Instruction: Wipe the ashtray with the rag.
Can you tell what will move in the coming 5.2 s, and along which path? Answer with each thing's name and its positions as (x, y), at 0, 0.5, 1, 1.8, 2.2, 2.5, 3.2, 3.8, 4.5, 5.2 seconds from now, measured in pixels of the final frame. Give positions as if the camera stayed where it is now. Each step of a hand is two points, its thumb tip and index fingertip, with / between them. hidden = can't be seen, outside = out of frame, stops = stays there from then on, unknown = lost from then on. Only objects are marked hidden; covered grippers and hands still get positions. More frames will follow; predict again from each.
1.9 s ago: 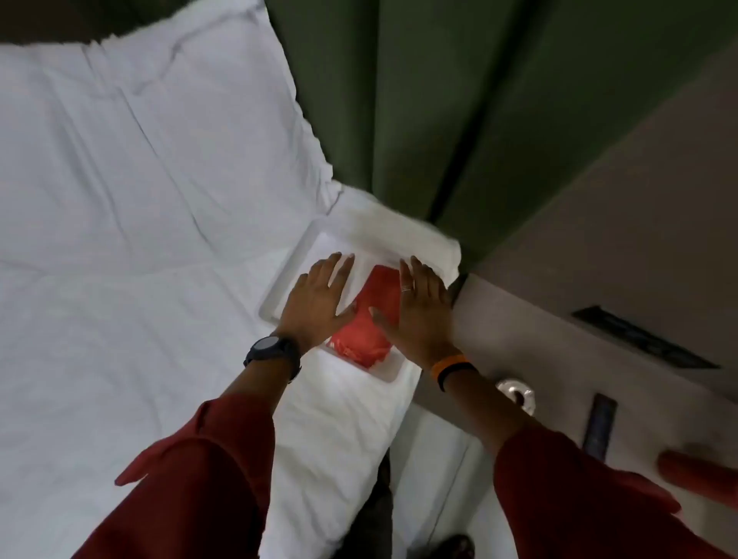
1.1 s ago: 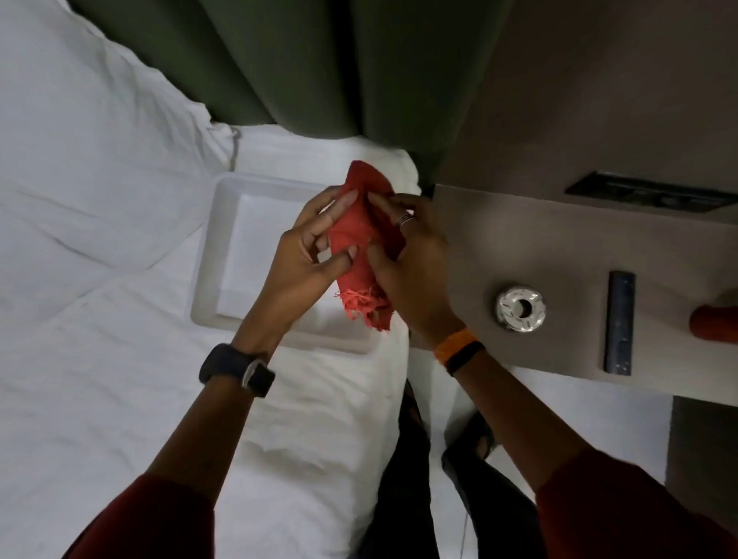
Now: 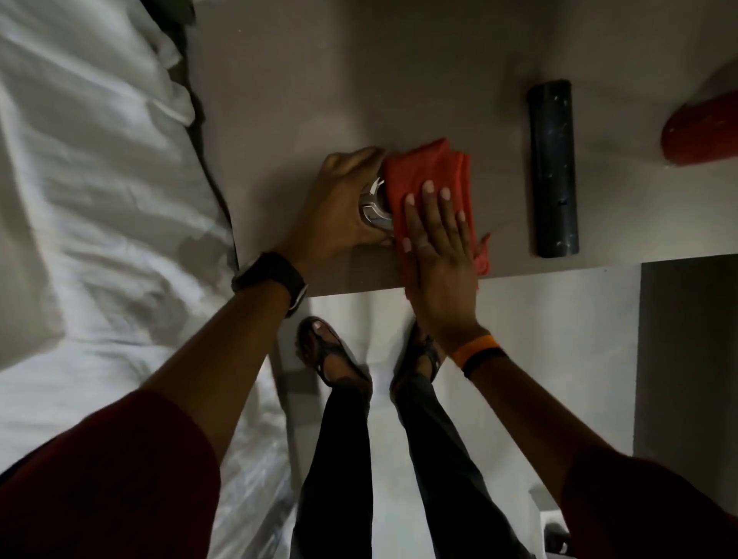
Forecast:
red rag: (436, 207) (433, 199) (449, 219) (445, 189) (451, 220) (448, 238) (450, 235) (438, 226) (401, 206) (544, 257)
round metal ashtray: (383, 203) (383, 195) (390, 201) (397, 227) (397, 227) (396, 229) (383, 210) (385, 210) (369, 216) (392, 214)
left hand: (398, 243)/(383, 161) (410, 230)/(385, 161) (432, 230)/(344, 189) (420, 266)/(392, 189) (416, 262)/(391, 191) (420, 261)/(385, 196) (398, 258)/(370, 176) (375, 239)/(364, 175) (377, 233)/(362, 176) (447, 250)/(404, 157)
right hand: (407, 244)/(420, 201) (408, 236)/(420, 189) (458, 217)/(455, 205) (423, 215)/(436, 177) (421, 249)/(436, 209) (423, 279)/(438, 236) (458, 225)/(456, 208) (434, 224)/(438, 199) (385, 220)/(402, 178) (598, 246)/(578, 226)

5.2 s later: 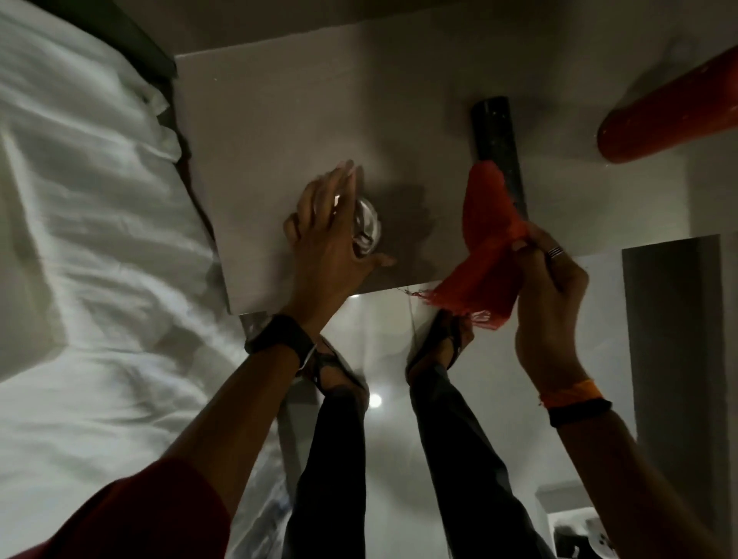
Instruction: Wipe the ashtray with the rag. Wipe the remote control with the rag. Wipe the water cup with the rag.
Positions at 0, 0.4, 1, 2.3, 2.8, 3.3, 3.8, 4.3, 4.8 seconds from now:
red rag: (487, 254) (517, 193) (510, 190) (587, 225) (645, 146) (716, 48) (679, 57) (691, 68) outside
black remote control: (499, 161) (499, 150) hidden (471, 191) (474, 200) stops
red water bottle with black lid: (680, 106) (680, 106) (680, 106) (680, 106) (680, 106) (597, 33) (599, 40) (574, 64) (618, 26)
left hand: (404, 254)/(357, 175) (485, 163)/(486, 169) (509, 187)/(521, 178) (503, 169)/(447, 160) unknown
right hand: (527, 239)/(511, 223) (512, 205)/(518, 170) (513, 175)/(513, 137) (638, 208)/(623, 216) unknown

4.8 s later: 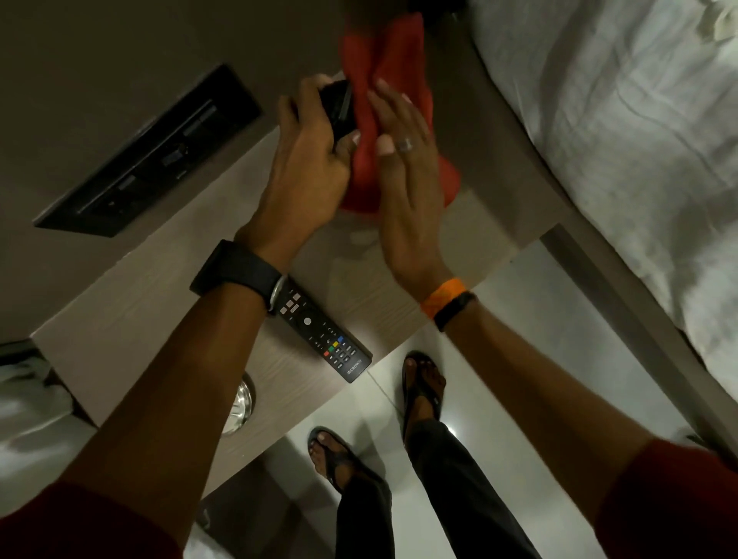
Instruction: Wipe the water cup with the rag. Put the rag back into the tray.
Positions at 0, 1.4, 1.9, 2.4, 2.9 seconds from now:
red rag: (394, 115) (434, 316) (381, 331) (25, 546) outside
red water bottle with black lid: (349, 124) (381, 165) (371, 165) (371, 165) hidden
left hand: (359, 131)/(331, 85) (370, 185)/(384, 116) (338, 262)/(286, 210) outside outside
right hand: (382, 154)/(380, 121) (436, 295)/(422, 299) (387, 316)/(372, 282) (64, 551)/(53, 466) outside

